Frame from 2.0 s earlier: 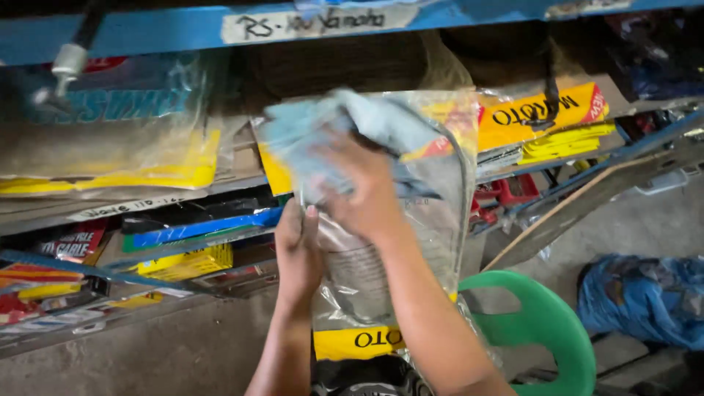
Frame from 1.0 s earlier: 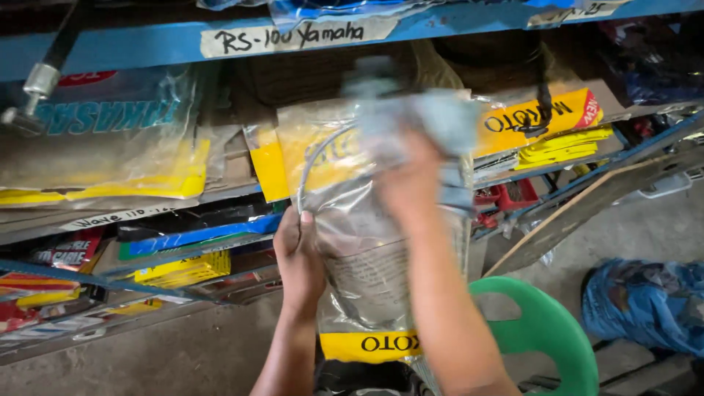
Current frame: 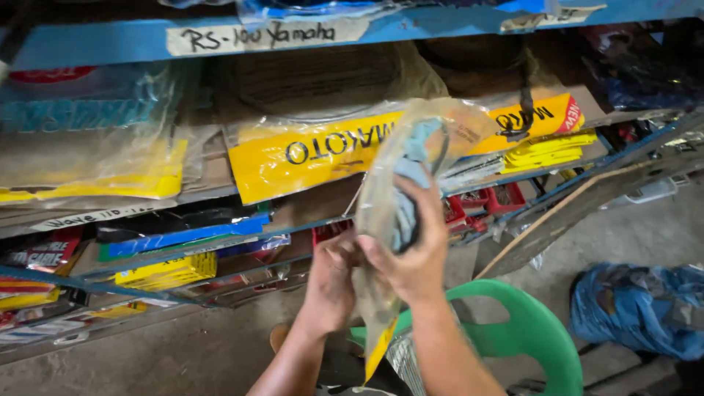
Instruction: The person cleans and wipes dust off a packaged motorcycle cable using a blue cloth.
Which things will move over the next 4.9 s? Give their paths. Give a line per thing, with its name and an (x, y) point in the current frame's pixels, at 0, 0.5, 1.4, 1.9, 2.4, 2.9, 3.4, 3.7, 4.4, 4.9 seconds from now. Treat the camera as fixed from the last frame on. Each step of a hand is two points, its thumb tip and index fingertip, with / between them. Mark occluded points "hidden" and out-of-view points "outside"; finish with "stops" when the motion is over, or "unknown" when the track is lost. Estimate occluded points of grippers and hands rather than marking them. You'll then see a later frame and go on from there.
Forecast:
light blue cloth: (411, 176) (478, 227) (552, 186) (371, 141) (395, 145) (337, 138) (302, 140) (445, 120) (420, 120) (398, 117)
Makoto cable in clear and yellow bag: (396, 225) (482, 249) (375, 207) (315, 223) (340, 226) (348, 226) (351, 217) (350, 219) (352, 219) (354, 207)
left hand: (338, 238)/(379, 246) (434, 232)/(431, 197) (304, 217)/(309, 203) (269, 214)/(265, 194) (284, 208)/(296, 205) (280, 200)/(294, 201) (274, 197)/(290, 191) (274, 195)/(292, 209) (305, 239)/(303, 240) (287, 201)/(302, 208)
right hand: (359, 236)/(397, 180) (525, 282)/(536, 252) (535, 193)/(576, 185) (336, 151)/(339, 117) (343, 157)/(367, 114) (309, 171)/(327, 165) (268, 184)/(257, 149) (404, 129)/(428, 111) (383, 131)/(401, 103) (373, 143)/(386, 117)

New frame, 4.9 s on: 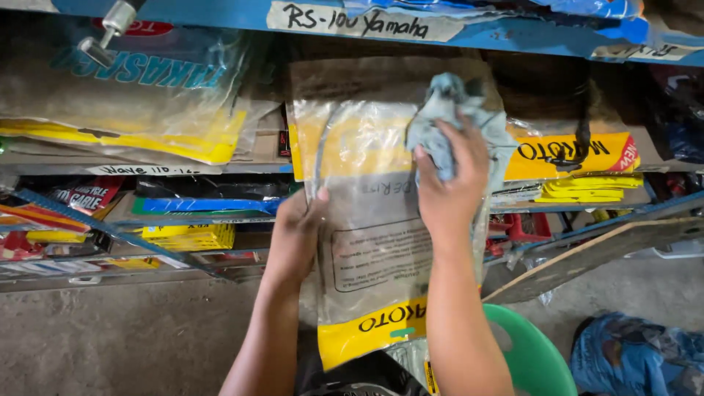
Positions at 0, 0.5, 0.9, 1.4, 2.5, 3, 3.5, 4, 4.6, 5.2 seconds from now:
light blue cloth: (456, 126) (379, 146) (357, 157) (389, 151) (423, 140) (440, 134) (453, 135) (493, 139) (466, 150) (481, 141)
Makoto cable in clear and yellow bag: (391, 209) (397, 195) (402, 183) (403, 182) (401, 168) (405, 169) (397, 162) (397, 174) (402, 159) (399, 139)
left hand: (325, 192)/(338, 202) (340, 215)/(343, 207) (344, 206)/(353, 198) (343, 195)/(347, 184) (345, 202)/(357, 194) (338, 199)/(345, 210) (333, 187)/(348, 184) (332, 281)/(340, 262) (344, 232)/(348, 241) (335, 206)/(343, 210)
right hand: (424, 148)/(444, 124) (344, 186)/(352, 143) (343, 206)/(328, 167) (361, 195)/(359, 166) (388, 182)/(373, 147) (404, 171)/(412, 127) (433, 179)/(450, 130) (472, 166)/(487, 128) (451, 189)/(457, 149) (467, 157)/(478, 128)

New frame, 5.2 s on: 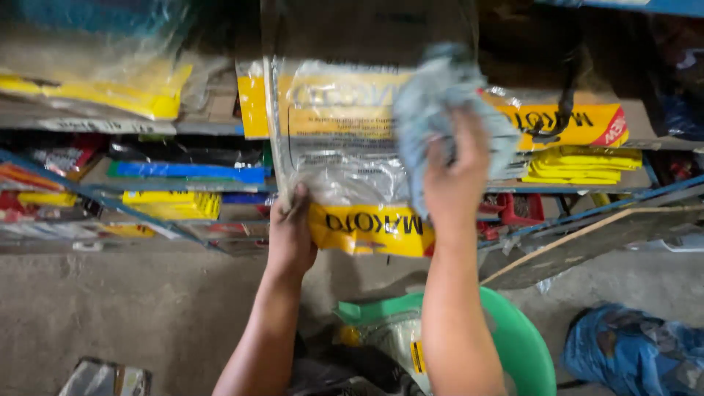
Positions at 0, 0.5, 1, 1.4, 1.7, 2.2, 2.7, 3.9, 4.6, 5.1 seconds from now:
light blue cloth: (451, 121) (406, 139) (374, 126) (417, 114) (307, 143) (466, 188) (480, 213) (309, 314) (454, 254) (453, 144)
Makoto cable in clear and yellow bag: (372, 121) (376, 126) (343, 116) (338, 101) (356, 112) (336, 111) (378, 129) (276, 228) (336, 231) (355, 184)
left hand: (304, 191)/(313, 195) (307, 203)/(314, 195) (284, 173)/(291, 162) (290, 172)/(302, 161) (297, 181)/(300, 165) (272, 166)/(286, 156) (306, 180)/(303, 166) (231, 288)/(254, 270) (234, 258)/(227, 202) (289, 215)/(293, 183)
right hand: (437, 139)/(447, 106) (399, 186)/(378, 140) (385, 181)/(382, 136) (394, 155)/(392, 114) (299, 193)/(282, 150) (466, 204)/(482, 173) (443, 215)/(448, 190) (312, 343)/(308, 301) (451, 241)/(464, 215) (449, 149)/(504, 121)

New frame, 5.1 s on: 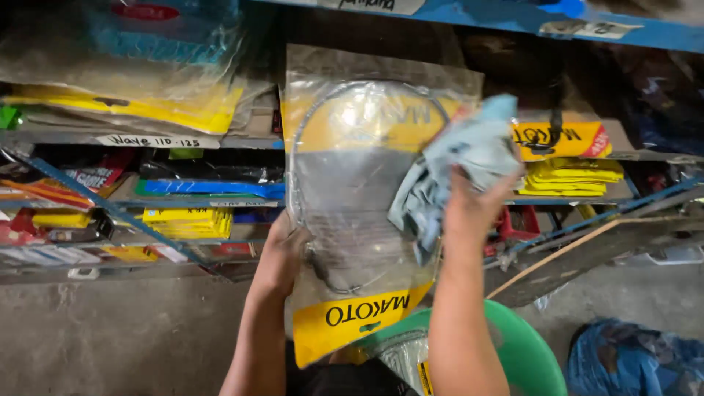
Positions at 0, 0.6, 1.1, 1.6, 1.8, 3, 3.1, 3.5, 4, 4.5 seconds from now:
light blue cloth: (460, 165) (434, 120) (391, 109) (336, 134) (353, 131) (278, 152) (336, 131) (446, 158) (468, 177) (367, 133)
Makoto cable in clear and yellow bag: (372, 200) (370, 209) (373, 208) (368, 205) (365, 208) (366, 161) (368, 168) (361, 166) (371, 155) (368, 145)
left hand: (311, 230)/(314, 200) (310, 199)/(321, 190) (308, 188)/(325, 174) (296, 182)/(317, 169) (292, 184)/(307, 170) (295, 187)/(306, 194) (293, 183)/(298, 178) (277, 169)/(289, 166) (289, 176)/(281, 156) (322, 188)/(319, 200)
right hand: (458, 169)/(504, 145) (404, 164)/(439, 116) (368, 147)/(404, 111) (329, 182)/(349, 143) (361, 176)/(360, 153) (296, 193)/(289, 176) (349, 166)/(340, 144) (435, 160)/(479, 138) (453, 177)/(498, 158) (359, 175)/(369, 139)

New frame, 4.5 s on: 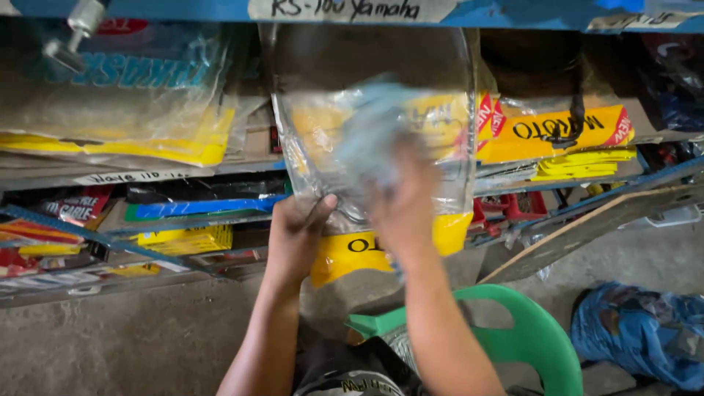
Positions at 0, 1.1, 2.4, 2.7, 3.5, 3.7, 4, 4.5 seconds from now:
light blue cloth: (380, 137) (315, 174) (366, 225) (431, 227) (444, 302) (456, 320) (390, 360) (424, 341)
Makoto cable in clear and yellow bag: (380, 148) (390, 141) (372, 127) (359, 128) (353, 189) (353, 191) (335, 361) (300, 308)
left hand: (333, 200)/(331, 211) (295, 183)/(327, 166) (285, 179)/(310, 171) (284, 189)/(309, 171) (252, 248)/(273, 229) (222, 269)/(247, 252) (177, 306)/(209, 287) (216, 316)/(221, 279)
right hand: (373, 184)/(382, 145) (352, 219)/(328, 181) (388, 255)/(385, 241) (474, 211)/(469, 216) (451, 227)/(431, 221) (460, 232)/(419, 226) (424, 263)/(419, 260) (397, 282)/(405, 245)

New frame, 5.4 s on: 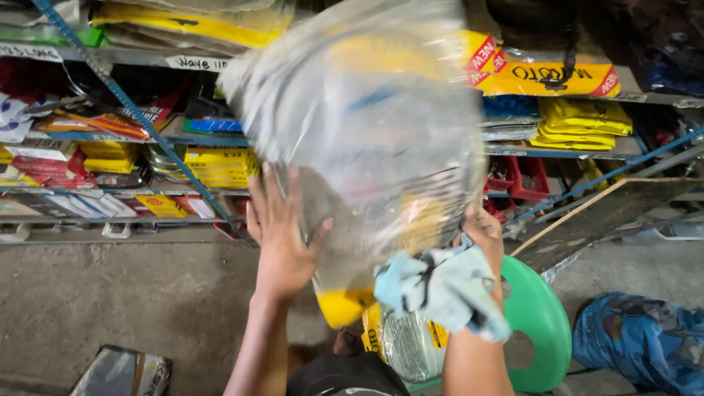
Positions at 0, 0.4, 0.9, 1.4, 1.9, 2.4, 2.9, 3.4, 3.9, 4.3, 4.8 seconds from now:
light blue cloth: (445, 288) (436, 259) (491, 273) (459, 216) (442, 168) (459, 205) (495, 240) (470, 332) (448, 320) (455, 302) (447, 304)
Makoto cable in clear and yellow bag: (368, 160) (394, 126) (398, 96) (403, 78) (410, 64) (423, 85) (423, 85) hidden hidden hidden hidden
clear cable bag with yellow sticker: (412, 343) (412, 343) (412, 343) (412, 343) (412, 343) (412, 343) (412, 343) (412, 343) (412, 343) (501, 286) (493, 277)
left hand: (337, 221)/(300, 168) (330, 202)/(316, 172) (322, 134)/(319, 120) (346, 134)/(326, 95) (366, 83)/(350, 46) (401, 198)/(444, 176) (525, 253)/(528, 251) (489, 268)/(489, 272) (463, 263)/(468, 262) (464, 253)/(466, 244) (458, 248)/(461, 247)
right hand: (462, 208)/(448, 220) (473, 192)/(466, 178) (467, 196)/(453, 199) (494, 139)/(482, 157) (487, 102)/(479, 112) (531, 151)/(509, 178) (514, 267)/(524, 245) (506, 348)/(496, 340) (470, 316)/(472, 312) (470, 305)/(477, 306) (468, 300)/(464, 293)

